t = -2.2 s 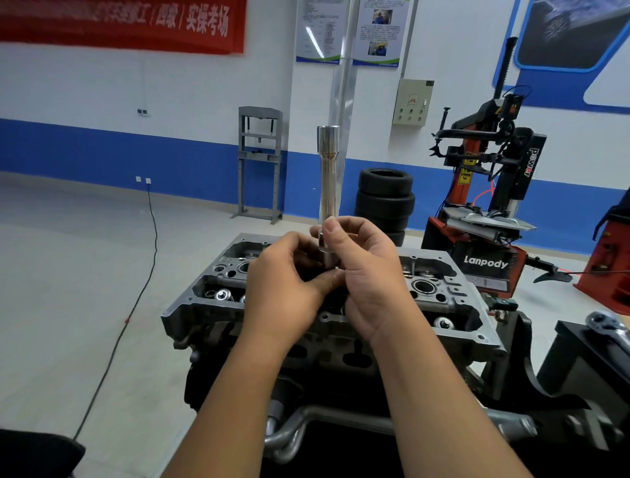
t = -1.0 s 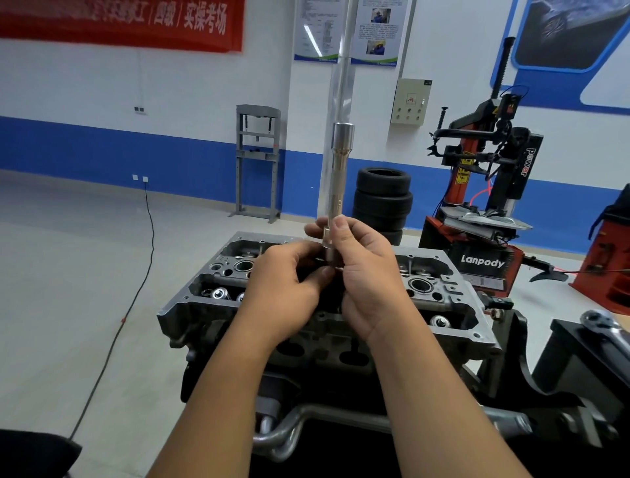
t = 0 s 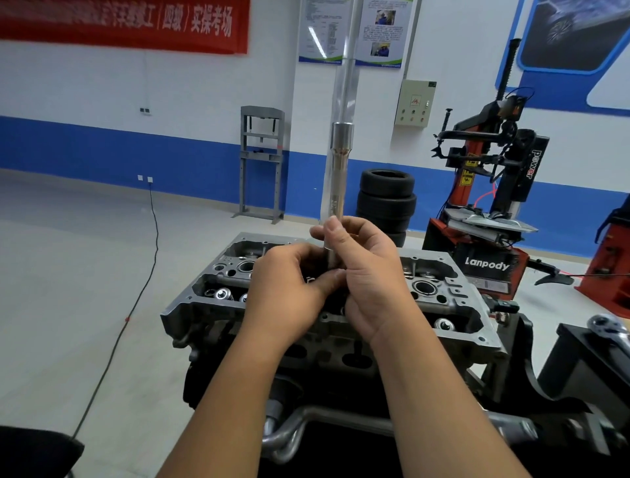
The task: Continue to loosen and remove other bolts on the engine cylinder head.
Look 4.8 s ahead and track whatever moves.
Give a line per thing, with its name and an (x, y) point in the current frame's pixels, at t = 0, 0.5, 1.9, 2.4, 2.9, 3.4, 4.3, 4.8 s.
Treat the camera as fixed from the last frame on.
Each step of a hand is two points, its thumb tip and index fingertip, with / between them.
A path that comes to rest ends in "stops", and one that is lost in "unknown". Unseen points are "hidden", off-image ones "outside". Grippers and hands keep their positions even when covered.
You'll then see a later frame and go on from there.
right hand: (324, 223)/(320, 227) (324, 227)/(325, 224) (329, 226)/(329, 224) (328, 223)/(322, 229) (341, 213)/(317, 230) (338, 215)/(326, 225) (327, 224)/(324, 228) (337, 216)/(318, 229)

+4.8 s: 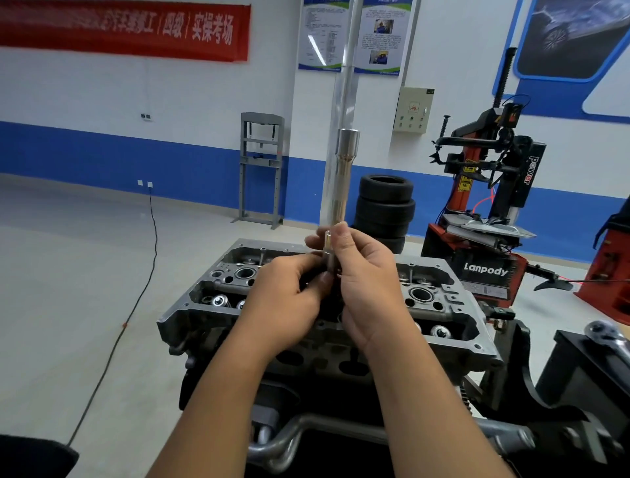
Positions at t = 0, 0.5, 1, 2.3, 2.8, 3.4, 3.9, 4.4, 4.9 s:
right hand: (333, 224)/(315, 236) (330, 223)/(318, 233) (322, 230)/(321, 235) (332, 223)/(313, 237) (329, 224)/(317, 233) (323, 230)/(317, 237) (336, 219)/(318, 235) (326, 226)/(321, 235) (319, 228)/(322, 234)

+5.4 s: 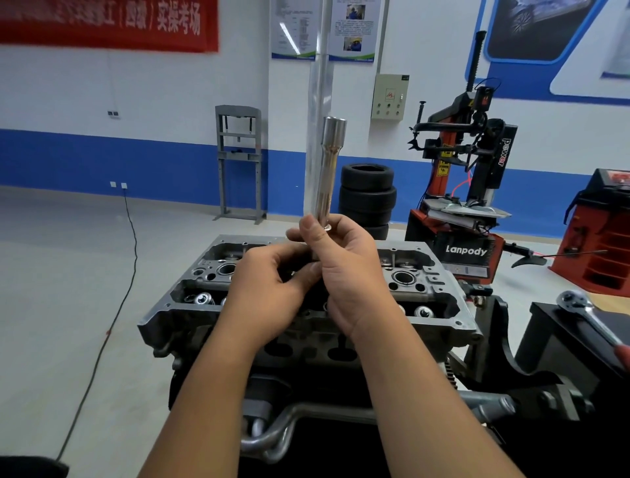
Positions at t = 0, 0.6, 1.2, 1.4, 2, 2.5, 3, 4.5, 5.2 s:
left hand: (319, 265)/(325, 248) (321, 266)/(322, 255) (326, 264)/(319, 258) (313, 269)/(325, 254) (324, 266)/(321, 255) (318, 268)/(327, 254) (310, 270)/(322, 257) (327, 264)/(326, 257) (325, 269)/(319, 264)
right hand: (301, 221)/(302, 226) (308, 213)/(310, 224) (307, 218)/(305, 222) (322, 210)/(298, 227) (302, 222)/(304, 224) (305, 217)/(299, 225) (314, 212)/(299, 225) (305, 222)/(306, 223) (304, 222)/(306, 222)

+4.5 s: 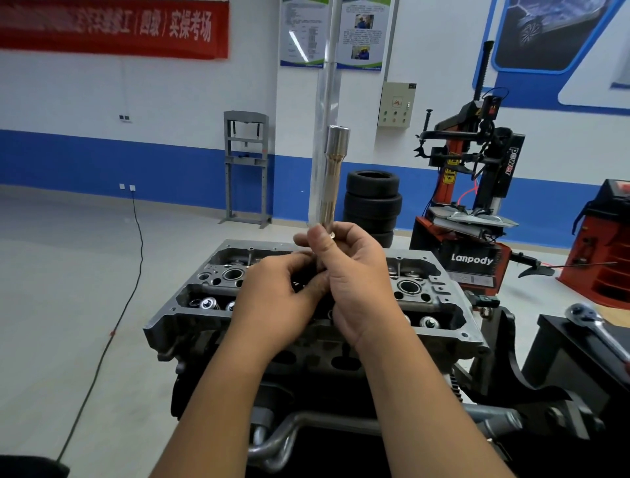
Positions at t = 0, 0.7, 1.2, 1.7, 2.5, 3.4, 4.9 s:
chrome extension bar with socket: (330, 197) (326, 198) (333, 198) (327, 198) (326, 197) (308, 196) (321, 197)
left hand: (332, 272)/(331, 265) (330, 276)/(324, 271) (328, 275)/(330, 263) (323, 275)/(331, 264) (319, 271)/(328, 253) (330, 267)/(328, 260) (323, 272)/(324, 262)
right hand: (311, 230)/(312, 230) (311, 230)/(313, 230) (319, 224)/(310, 230) (327, 219)/(306, 232) (324, 223)/(306, 232) (297, 238)/(308, 238) (306, 220)/(312, 223)

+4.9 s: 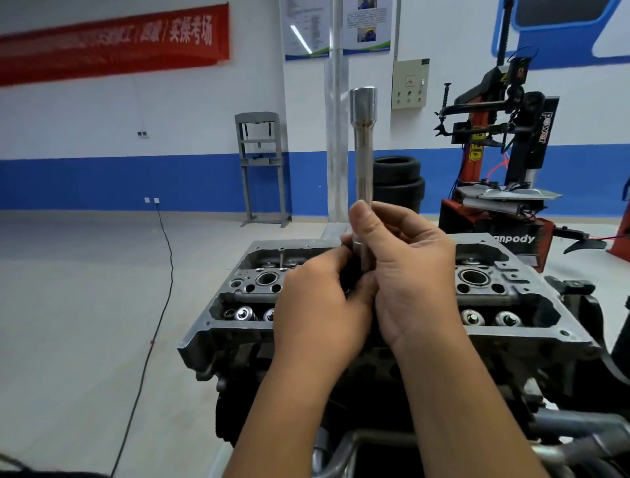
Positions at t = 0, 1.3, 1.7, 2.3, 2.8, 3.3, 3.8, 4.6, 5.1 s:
right hand: (352, 209)/(357, 211) (354, 213)/(372, 214) (356, 208)/(375, 208) (370, 203)/(374, 213) (354, 208)/(374, 206) (350, 208)/(374, 208) (369, 204)/(373, 211) (368, 204)/(352, 216) (373, 199)/(348, 227)

